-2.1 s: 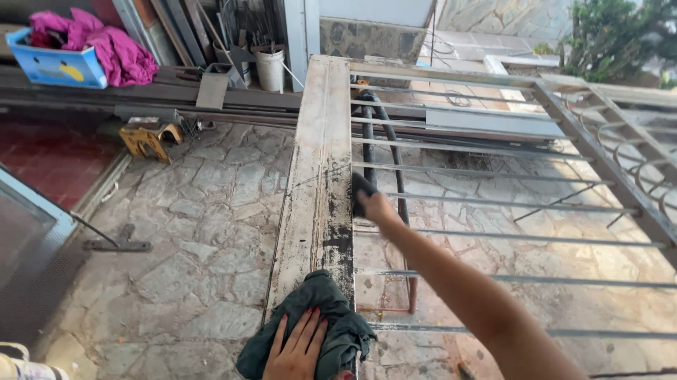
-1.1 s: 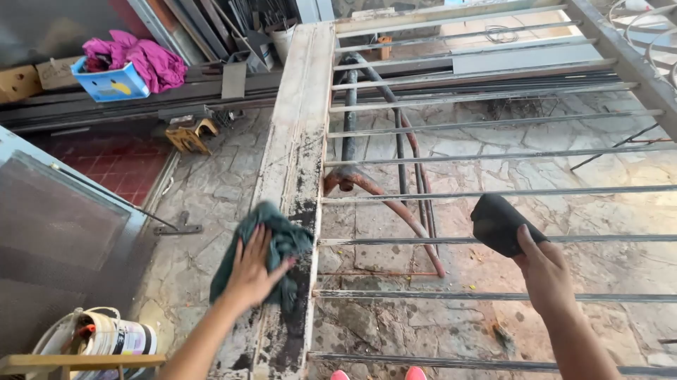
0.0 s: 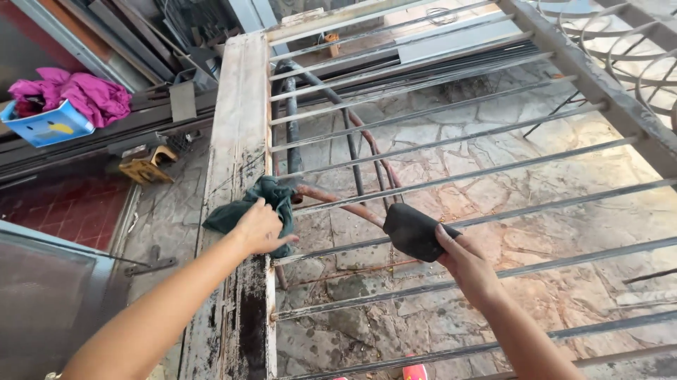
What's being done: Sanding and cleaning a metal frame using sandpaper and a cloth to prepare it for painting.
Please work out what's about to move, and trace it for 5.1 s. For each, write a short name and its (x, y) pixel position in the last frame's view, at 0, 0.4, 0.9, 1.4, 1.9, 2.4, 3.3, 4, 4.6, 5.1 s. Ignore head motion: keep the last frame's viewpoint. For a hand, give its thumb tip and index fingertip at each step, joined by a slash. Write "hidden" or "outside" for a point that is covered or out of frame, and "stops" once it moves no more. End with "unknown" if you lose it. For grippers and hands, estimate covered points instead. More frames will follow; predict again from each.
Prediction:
dark green cloth: (256, 211) (259, 210) (260, 216) (186, 324) (239, 236) (249, 219) (258, 375) (254, 371) (194, 361) outside
black sandpaper sheet: (418, 232) (415, 239) (410, 233) (394, 257) (397, 263) (410, 269) (409, 248) (532, 322) outside outside
left hand: (295, 236)/(266, 231) (291, 228)/(266, 214) (310, 229)/(283, 228) (202, 270)/(168, 323) (283, 210)/(260, 222) (289, 207)/(276, 197) outside/(292, 372) outside/(296, 366) outside/(164, 361) (227, 378)/(215, 362)
right hand: (442, 233)/(428, 238) (453, 234)/(436, 238) (443, 231)/(428, 240) (427, 254)/(419, 249) (434, 250)/(428, 242) (456, 250)/(434, 250) (447, 259)/(424, 258) (546, 362)/outside outside outside

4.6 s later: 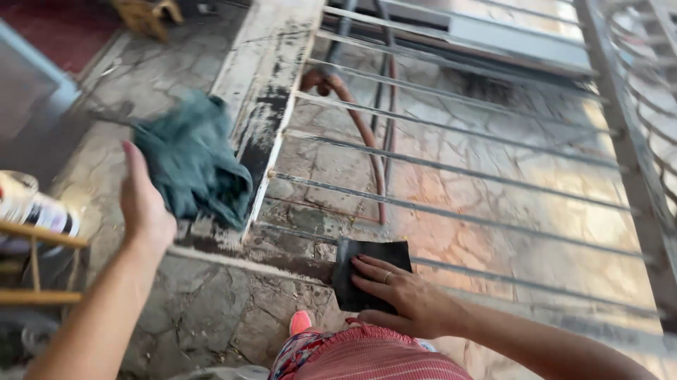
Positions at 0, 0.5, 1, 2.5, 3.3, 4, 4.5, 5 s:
dark green cloth: (193, 160) (190, 199) (182, 201) (184, 206) (184, 208) (191, 206) stops
black sandpaper sheet: (370, 274) (373, 279) (312, 253) (286, 241) (290, 249) (360, 272) (393, 276) (383, 278)
left hand: (132, 146)/(160, 150) (206, 202)/(196, 187) (230, 203)/(193, 190) (227, 209)/(195, 197) (228, 211)/(193, 199) (232, 212)/(198, 201) (229, 211)/(195, 198) (224, 211)/(193, 198)
right hand: (363, 310)/(351, 274) (352, 287)/(332, 259) (286, 242)/(290, 234) (263, 253)/(283, 255) (280, 251)/(294, 262) (319, 269)/(324, 263) (384, 271)/(372, 269) (375, 274)/(362, 263)

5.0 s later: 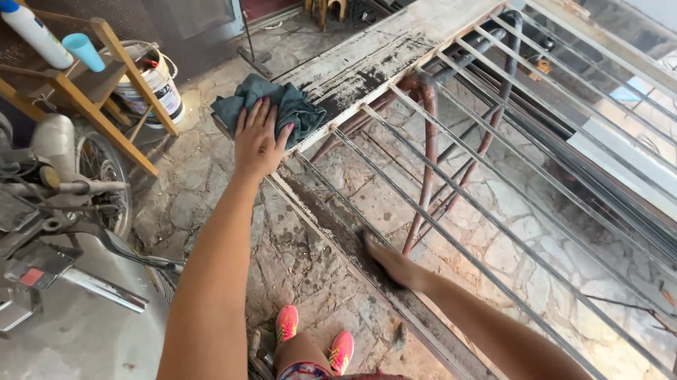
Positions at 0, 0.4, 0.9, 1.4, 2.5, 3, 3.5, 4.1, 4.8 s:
black sandpaper sheet: (376, 256) (425, 306) (324, 199) (350, 221) hidden hidden (397, 299) outside outside
right hand: (371, 243)/(366, 239) (424, 292)/(420, 289) (311, 180)/(317, 192) (345, 202)/(343, 219) (441, 275)/(420, 246) (436, 304)/(448, 270) outside outside outside

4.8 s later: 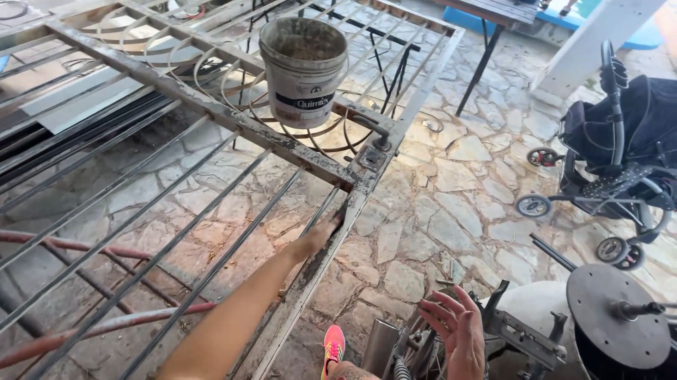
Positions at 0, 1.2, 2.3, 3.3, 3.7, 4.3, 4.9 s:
left hand: (335, 221)/(335, 209) (345, 198)/(346, 200) (339, 217)/(341, 206) (340, 215)/(336, 205) (355, 189)/(350, 196) (367, 166)/(356, 187) (358, 186)/(344, 201)
right hand: (470, 306)/(459, 287) (450, 250)/(423, 244) (418, 258)/(398, 252) (391, 265)/(386, 256) (385, 268)/(382, 256) (389, 268)/(391, 252) (398, 254)/(399, 238)

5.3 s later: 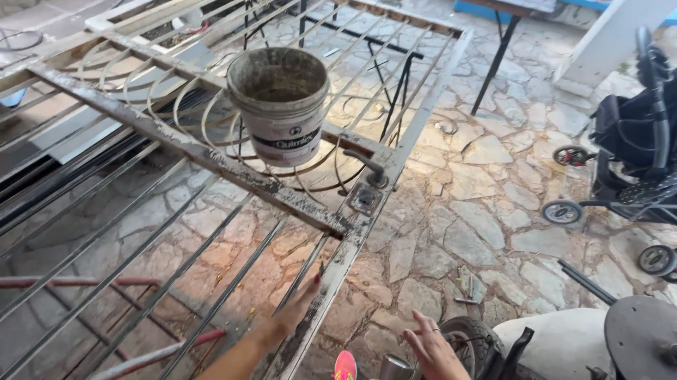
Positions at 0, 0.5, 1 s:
left hand: (317, 276)/(319, 274) (316, 259)/(329, 255) (316, 271)/(317, 271)
right hand: (405, 330)/(413, 311) (389, 349)/(398, 330) (395, 359)/(398, 341)

